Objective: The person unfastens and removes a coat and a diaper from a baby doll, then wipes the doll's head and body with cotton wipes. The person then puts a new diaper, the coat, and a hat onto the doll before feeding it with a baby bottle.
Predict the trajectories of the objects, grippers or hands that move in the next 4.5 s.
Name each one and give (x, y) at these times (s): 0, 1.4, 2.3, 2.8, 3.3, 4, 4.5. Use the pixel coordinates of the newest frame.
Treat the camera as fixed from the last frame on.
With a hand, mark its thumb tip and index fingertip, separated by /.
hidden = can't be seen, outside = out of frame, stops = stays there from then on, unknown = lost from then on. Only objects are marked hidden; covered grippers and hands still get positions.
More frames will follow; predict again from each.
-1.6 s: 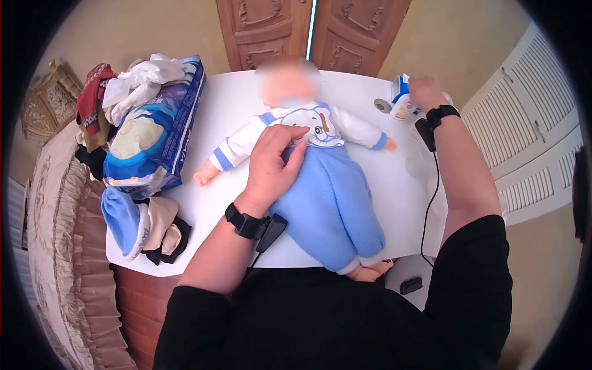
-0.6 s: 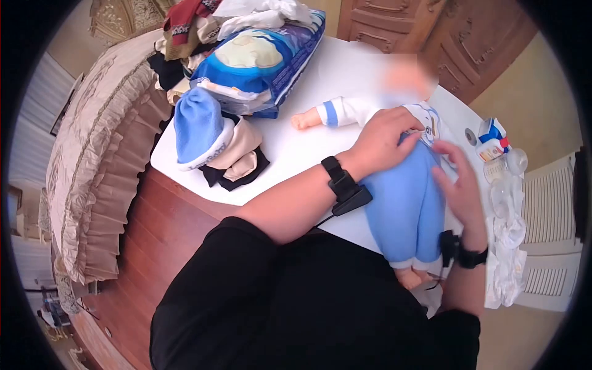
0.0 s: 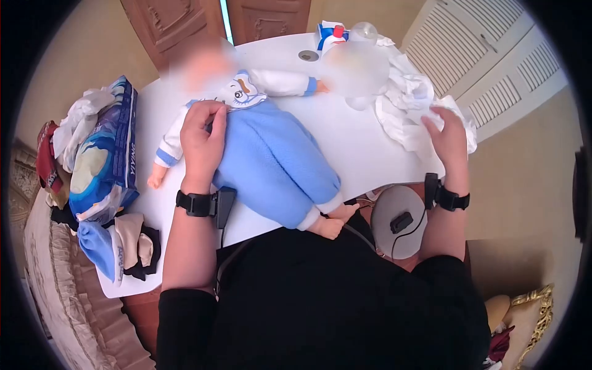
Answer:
white disposable diaper: (414, 109) (442, 43) (271, 105) (234, 110) (252, 122) (246, 124) (255, 116)
left hand: (224, 110)/(223, 109) (206, 90)/(214, 94) (255, 99)/(230, 41) (210, 64)/(214, 50) (220, 71)/(215, 46) (209, 75)/(204, 37) (196, 54)/(218, 53)
right hand: (422, 120)/(428, 108) (477, 58)/(477, 60) (277, 42)/(264, 33) (247, 109)/(237, 30) (265, 57)/(266, 54) (274, 28)/(273, 46) (295, 27)/(273, 34)

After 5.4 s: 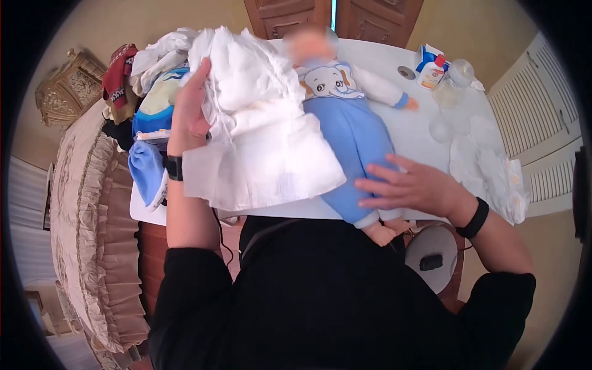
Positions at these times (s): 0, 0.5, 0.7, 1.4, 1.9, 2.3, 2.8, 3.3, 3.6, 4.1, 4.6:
baby doll in blue and white romper: (342, 125) (334, 121) (331, 122) (312, 113) (310, 84) (300, 86) (297, 80) (314, 105) (317, 101) (320, 102) (333, 99)
white disposable diaper: (259, 125) (257, 157) (257, 165) (266, 178) (285, 182) (310, 180) (317, 171) (269, 185) (267, 180) (287, 209) (275, 205)
left hand: (210, 61)/(235, 56) (214, 104)/(235, 98) (212, 112)/(234, 109) (240, 136)/(257, 134) (275, 147)/(283, 146) (313, 128)/(324, 128) (303, 117)/(318, 122) (283, 92)/(297, 97) (280, 82)/(279, 74) (317, 154)/(361, 144) (328, 153)/(344, 120)
right hand: (395, 186)/(363, 190) (366, 206)/(334, 217) (363, 210)/(335, 219) (369, 187)/(312, 162) (367, 120)/(329, 53) (354, 124)/(315, 66) (347, 119)/(306, 58) (341, 191)/(294, 185) (366, 177)/(332, 152) (354, 148)/(360, 135) (350, 145)/(352, 135)

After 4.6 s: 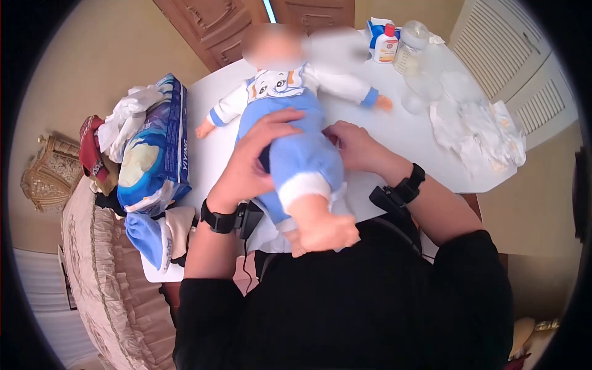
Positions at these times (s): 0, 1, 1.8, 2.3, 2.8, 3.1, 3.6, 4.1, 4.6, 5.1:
baby doll in blue and white romper: (287, 120) (277, 119) (268, 145) (265, 153) (269, 123) (270, 129) (275, 127) (269, 128) (289, 124) (287, 130)
white disposable diaper: (273, 233) (314, 191) (320, 192) (320, 193) (326, 181) (329, 185) (326, 187) (324, 225) (359, 190) (347, 169)
left hand: (301, 174)/(304, 138) (250, 127)/(248, 112) (272, 143)/(255, 106) (270, 143)/(255, 108) (254, 136)/(250, 111) (282, 147)/(268, 111) (264, 138)/(253, 111) (297, 181)/(308, 145) (329, 173)/(338, 152) (329, 180)/(333, 160)
right hand: (326, 152)/(325, 140) (326, 138)/(332, 139) (318, 128)/(328, 126) (319, 125)/(325, 125) (340, 123)/(343, 112) (325, 123)/(325, 114) (325, 120)/(322, 121) (330, 127)/(328, 120) (332, 121)/(334, 122) (339, 104)/(347, 115)

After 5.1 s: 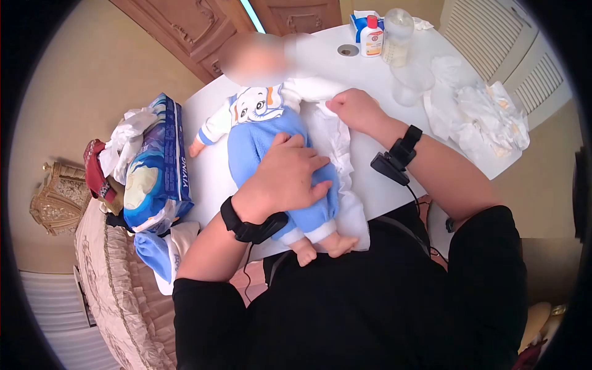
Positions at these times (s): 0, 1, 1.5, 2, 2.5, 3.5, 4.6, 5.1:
baby doll in blue and white romper: (270, 143) (272, 147) (256, 165) (252, 164) (247, 161) (226, 162) (261, 146) (263, 142)
white disposable diaper: (342, 171) (353, 207) (265, 225) (270, 227) (293, 211) (288, 193) (273, 215) (267, 217)
left hand: (321, 187)/(324, 166) (236, 146)/(254, 148) (242, 169)/(255, 162) (261, 209)/(255, 205) (258, 218)/(249, 217) (254, 169)/(249, 175) (252, 150)/(248, 138) (241, 144)/(241, 146)
right hand: (328, 107)/(337, 116) (303, 123)/(309, 135) (301, 188)/(275, 180) (286, 212)/(267, 214) (261, 156)/(238, 132) (267, 185)/(234, 144) (306, 217)/(277, 213) (300, 212)/(265, 217)

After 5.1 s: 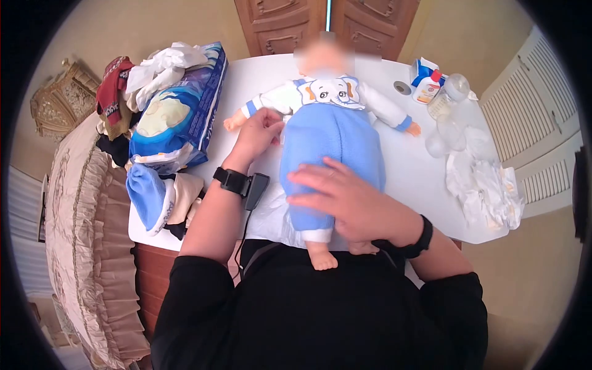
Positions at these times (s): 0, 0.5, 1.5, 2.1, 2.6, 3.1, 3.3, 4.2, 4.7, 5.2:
baby doll in blue and white romper: (331, 131) (330, 134) (328, 137) (328, 136) (326, 135) (319, 113) (320, 115) (328, 127) stops
white disposable diaper: (276, 202) (290, 223) (286, 220) (324, 204) (322, 206) (336, 153) (338, 152) (330, 149) (335, 151) (352, 165)
left hand: (283, 124)/(281, 126) (294, 133)/(298, 125) (299, 139)/(300, 131) (311, 199)/(301, 198) (305, 188)/(305, 188) (302, 193)/(313, 152) (314, 192)/(322, 141) (292, 123)/(297, 118) (305, 153)/(309, 144) (355, 160)/(372, 149)
right hand: (334, 207)/(303, 199) (366, 124)/(373, 133) (350, 221)/(354, 216) (343, 228)/(335, 206) (354, 218)/(344, 210) (347, 117)/(339, 118) (336, 112)/(334, 120) (362, 116)/(356, 121) (364, 122)/(357, 129) (367, 130)/(366, 134)

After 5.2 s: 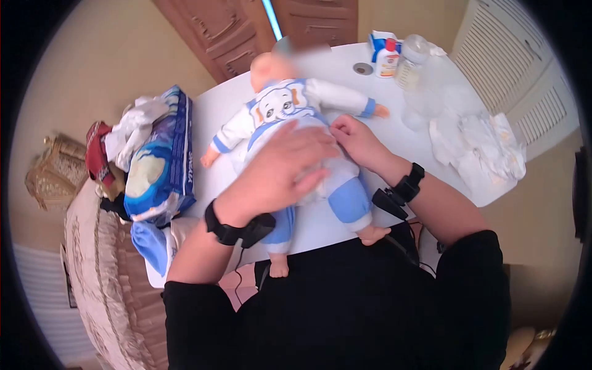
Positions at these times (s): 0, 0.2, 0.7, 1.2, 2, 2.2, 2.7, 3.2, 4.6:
white disposable diaper: (319, 171) (326, 163) (319, 165) (311, 161) (301, 167) (307, 170) (304, 163) (314, 175) (308, 177)
left hand: (315, 169)/(329, 152) (331, 165)/(341, 152) (327, 147)/(334, 133) (317, 134)/(310, 119) (290, 151)/(283, 131) (294, 156)/(287, 136) (279, 134)/(270, 138) (324, 163)/(339, 142) (334, 156)/(331, 133)
right hand: (331, 128)/(334, 131) (347, 108)/(349, 110) (320, 121)/(325, 108) (326, 111)/(329, 130) (324, 179)/(320, 153) (334, 180)/(331, 154) (341, 124)/(340, 125) (334, 127)/(331, 130) (331, 128)/(328, 124)

